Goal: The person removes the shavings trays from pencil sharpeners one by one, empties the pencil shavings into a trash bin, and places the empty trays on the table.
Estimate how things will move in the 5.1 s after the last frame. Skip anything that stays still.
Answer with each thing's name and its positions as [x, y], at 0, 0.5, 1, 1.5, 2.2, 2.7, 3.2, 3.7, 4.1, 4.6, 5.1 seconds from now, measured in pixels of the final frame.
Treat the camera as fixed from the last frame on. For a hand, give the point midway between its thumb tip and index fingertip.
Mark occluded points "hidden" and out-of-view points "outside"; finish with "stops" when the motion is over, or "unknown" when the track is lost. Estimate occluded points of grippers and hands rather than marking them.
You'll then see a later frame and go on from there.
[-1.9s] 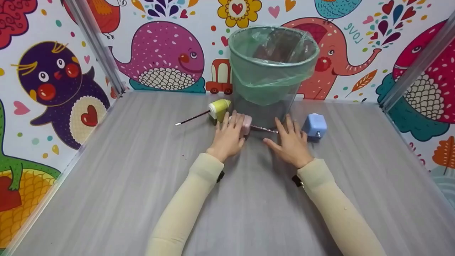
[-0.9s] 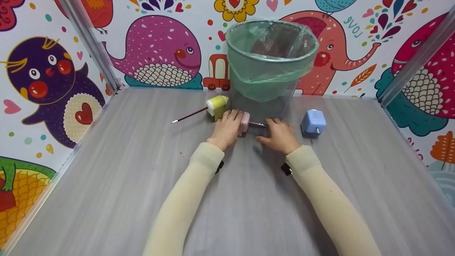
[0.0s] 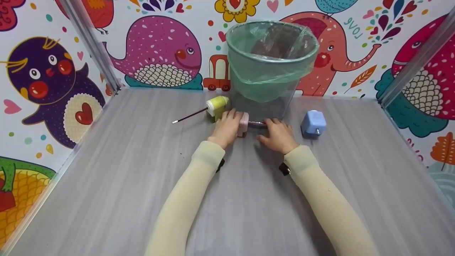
pink pencil sharpener with pencil: [241, 123] [242, 126] [242, 135] stops
left hand: [240, 125] [240, 126] [242, 133] stops
right hand: [260, 132] [260, 132] [255, 141] [255, 143] [264, 142] [276, 151] [250, 149] [247, 148] [243, 151] stops

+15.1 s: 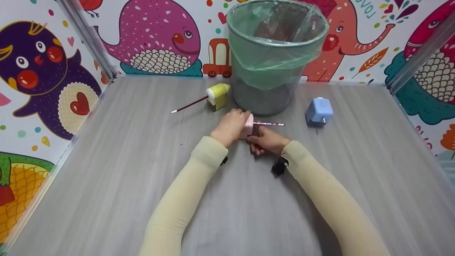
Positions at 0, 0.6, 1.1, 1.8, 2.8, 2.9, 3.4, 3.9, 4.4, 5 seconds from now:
clear plastic shavings tray: [255, 132] [255, 131] [255, 132] [260, 131] [267, 131] [267, 131] [275, 129] [283, 124] [286, 118] [284, 112]
right hand: [247, 144] [246, 143] [247, 143] [254, 142] [262, 137] [263, 137] [276, 131] [284, 127] [287, 121] [285, 115]

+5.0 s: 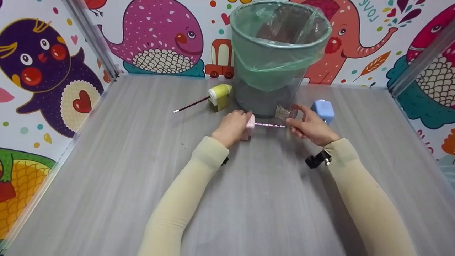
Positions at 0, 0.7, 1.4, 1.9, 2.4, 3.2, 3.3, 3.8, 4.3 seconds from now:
clear plastic shavings tray: [286, 114] [277, 98] [283, 81] [295, 53] [314, 32] stops
right hand: [287, 116] [279, 100] [289, 83] [304, 56] [320, 34] [316, 29] stops

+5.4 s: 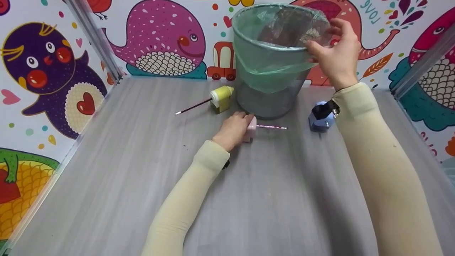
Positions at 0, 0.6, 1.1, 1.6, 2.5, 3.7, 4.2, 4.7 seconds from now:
clear plastic shavings tray: [316, 33] [314, 34] [315, 33] [320, 26] [308, 31] [300, 35] [298, 34] [296, 36]
right hand: [317, 35] [317, 34] [323, 30] [326, 23] [309, 35] [301, 37] stops

